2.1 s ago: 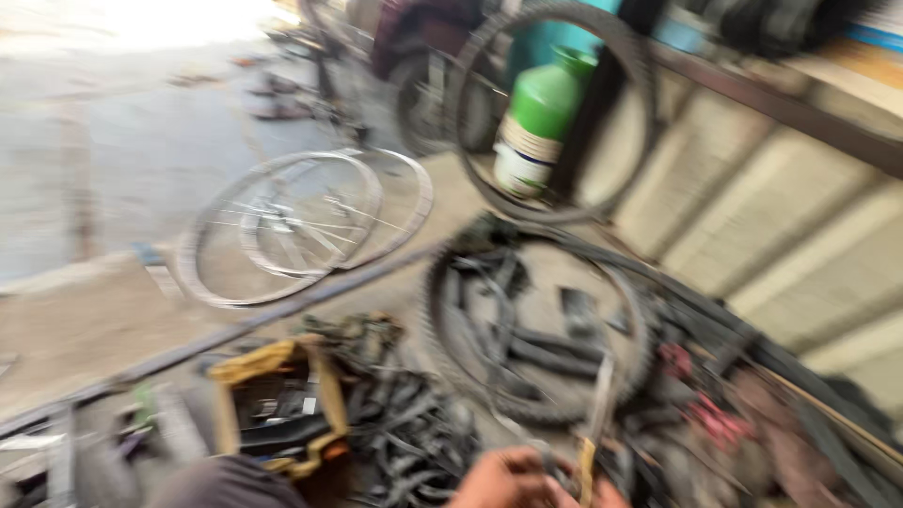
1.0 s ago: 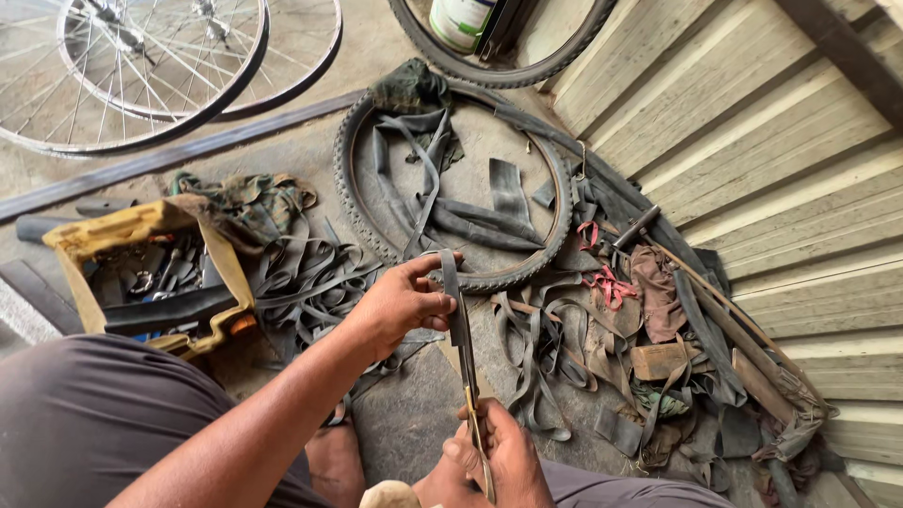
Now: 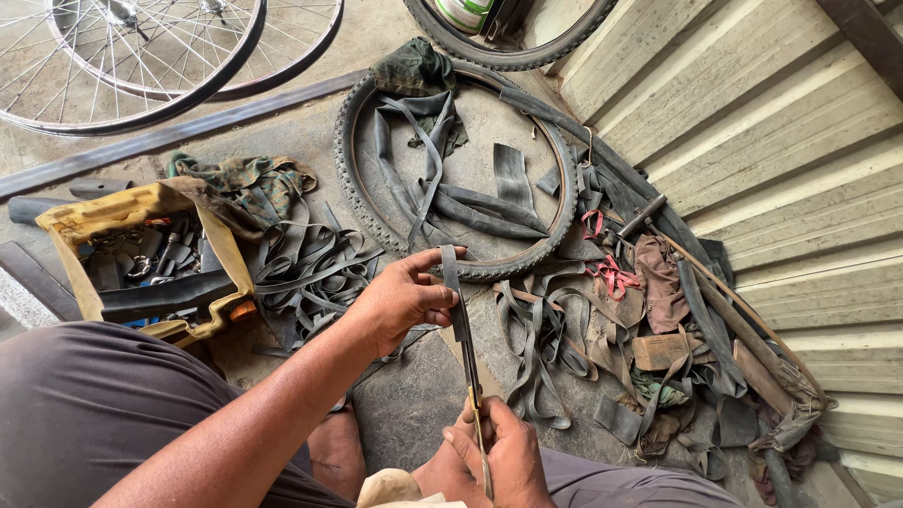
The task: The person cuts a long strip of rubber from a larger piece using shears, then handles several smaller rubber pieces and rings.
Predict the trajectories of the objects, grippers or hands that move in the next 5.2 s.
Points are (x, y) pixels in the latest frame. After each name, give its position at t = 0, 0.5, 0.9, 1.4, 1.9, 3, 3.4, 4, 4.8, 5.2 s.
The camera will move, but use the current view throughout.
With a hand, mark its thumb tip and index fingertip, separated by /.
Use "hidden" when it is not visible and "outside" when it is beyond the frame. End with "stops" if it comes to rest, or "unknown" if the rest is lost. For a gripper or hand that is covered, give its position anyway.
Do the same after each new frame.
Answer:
long gray rubber strip: (450, 275) (461, 295) (457, 292) (466, 291) (467, 295) (462, 294) (468, 299) (462, 296) stops
left hand: (455, 298)/(462, 251) (465, 329)/(476, 277) (460, 308)/(471, 270) (470, 333)/(481, 279) (472, 335)/(486, 286) (467, 325)/(480, 285) (473, 336)/(486, 291) (468, 328)/(482, 290) (463, 330)/(477, 289) (461, 327)/(474, 289)
right hand: (450, 432)/(468, 415) (453, 426)/(473, 405) (456, 426)/(474, 412) (459, 424)/(476, 405) (457, 430)/(477, 408) (466, 420)/(477, 402) (458, 425)/(479, 404) stops

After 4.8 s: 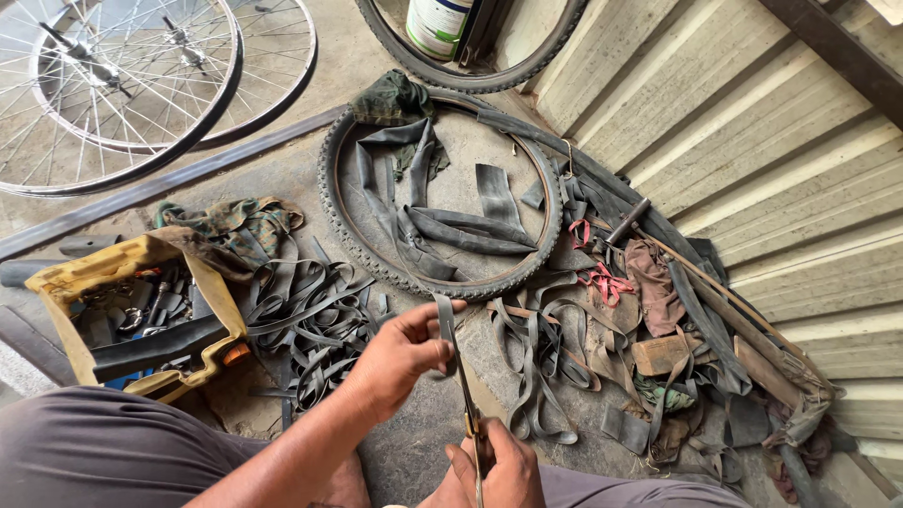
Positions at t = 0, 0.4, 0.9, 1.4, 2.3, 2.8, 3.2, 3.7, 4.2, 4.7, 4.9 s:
left hand: (450, 347)/(461, 304) (448, 344)/(459, 304) (458, 359)/(464, 309) (444, 336)/(454, 307) (450, 347)/(461, 308) (443, 340)/(453, 303) (456, 361)/(466, 312) (439, 332)/(449, 302) (452, 358)/(461, 309) (445, 344)/(458, 311) (453, 357)/(464, 312)

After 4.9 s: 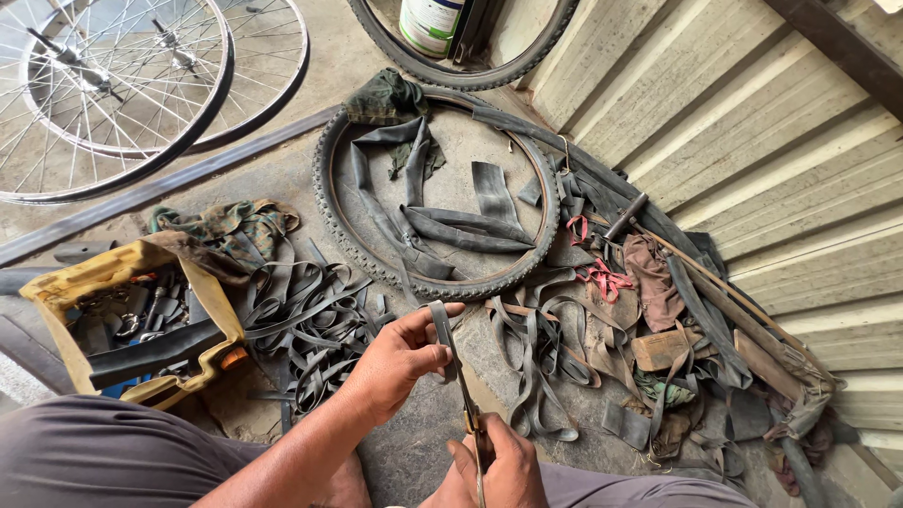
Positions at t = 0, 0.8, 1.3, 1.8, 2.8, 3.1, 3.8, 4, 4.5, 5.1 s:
long gray rubber strip: (442, 326) (443, 328) (427, 316) (441, 327) (443, 330) (429, 317) (439, 325) (433, 324) (439, 329) (424, 313)
left hand: (450, 356)/(461, 311) (452, 357)/(464, 311) (436, 332)/(449, 301) (449, 356)/(459, 309) (450, 356)/(459, 312) (436, 335)/(448, 306) (447, 355)/(457, 307) (436, 340)/(448, 304) (446, 357)/(453, 309) (433, 344)/(440, 297)

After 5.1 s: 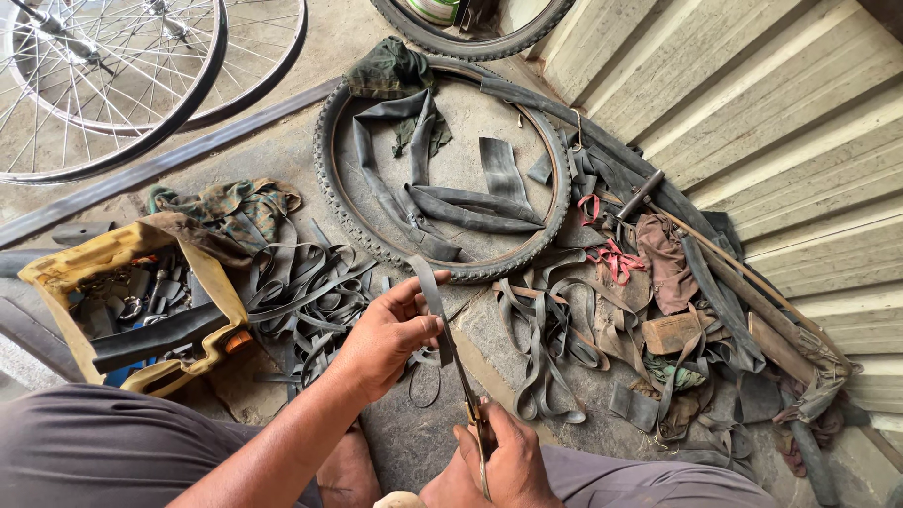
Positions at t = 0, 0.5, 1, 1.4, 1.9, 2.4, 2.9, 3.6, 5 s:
long gray rubber strip: (430, 294) (444, 312) (432, 304) (430, 304) (442, 314) (431, 302) (442, 319) (445, 317) (432, 308)
left hand: (440, 326)/(447, 277) (453, 342)/(459, 288) (442, 330)/(449, 285) (438, 329)/(445, 282) (450, 344)/(457, 290) (438, 325)/(446, 283) (451, 347)/(460, 297) (453, 348)/(463, 300) (438, 326)/(448, 287)

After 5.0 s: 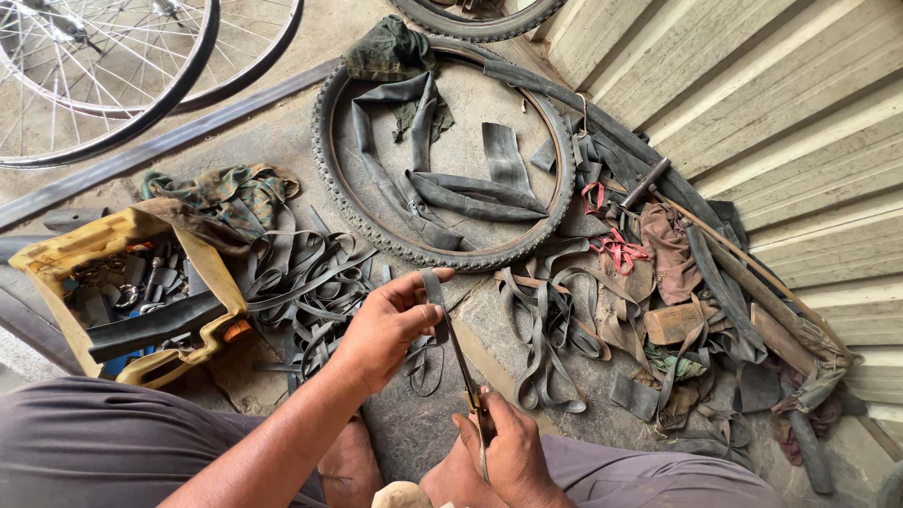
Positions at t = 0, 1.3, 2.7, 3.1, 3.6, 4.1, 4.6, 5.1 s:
long gray rubber strip: (435, 296) (446, 300) (447, 311) (447, 305) (441, 299) (440, 301) (442, 301) (441, 286)
left hand: (441, 314)/(451, 275) (452, 328)/(462, 287) (451, 322)/(445, 323) (456, 336)/(447, 335) (447, 314)/(442, 324) (448, 315)/(437, 324) (445, 313)/(437, 318) (449, 322)/(455, 271)
right hand: (456, 419)/(478, 396) (456, 416)/(476, 400) (450, 422)/(460, 407) (447, 423)/(461, 410) stops

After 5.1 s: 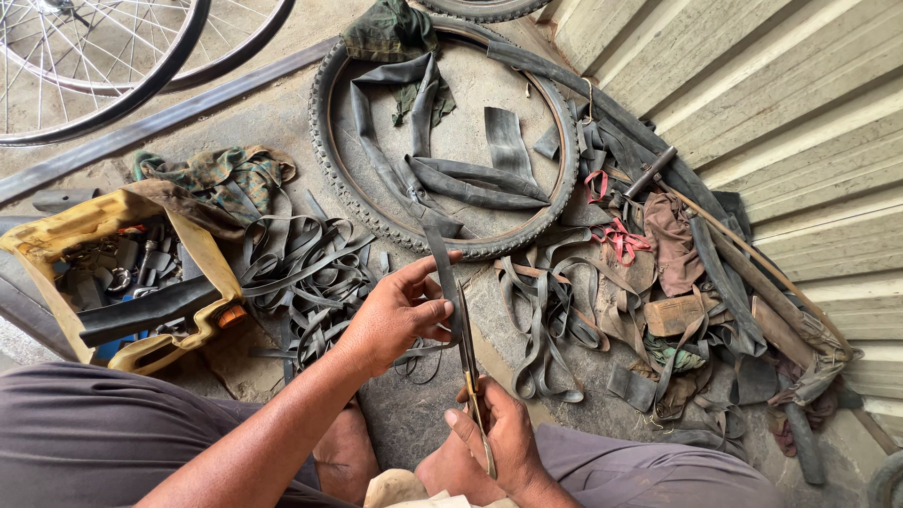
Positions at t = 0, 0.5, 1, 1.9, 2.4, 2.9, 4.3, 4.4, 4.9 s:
brass-handled shears: (470, 374) (468, 374) (523, 345) (511, 353) (462, 371) (465, 365) (464, 368) (464, 368) (478, 404)
long gray rubber strip: (443, 271) (445, 276) (464, 296) (440, 331) (443, 301) (446, 310) (443, 310) (443, 310) (448, 318)
left hand: (450, 308)/(457, 256) (449, 304)/(449, 271) (461, 329)/(470, 309) (450, 308)/(449, 314) (433, 289)/(433, 297) (444, 303)/(440, 308) (442, 302)/(442, 306) (443, 300)/(442, 305) (391, 227)/(391, 233)
right hand: (449, 414)/(463, 402) (448, 412)/(463, 401) (486, 381)/(494, 357) (488, 380)/(487, 369) (448, 411)/(450, 402) (451, 406)/(456, 400) (445, 408)/(458, 410) (447, 408)/(458, 408) (464, 415)/(480, 395)

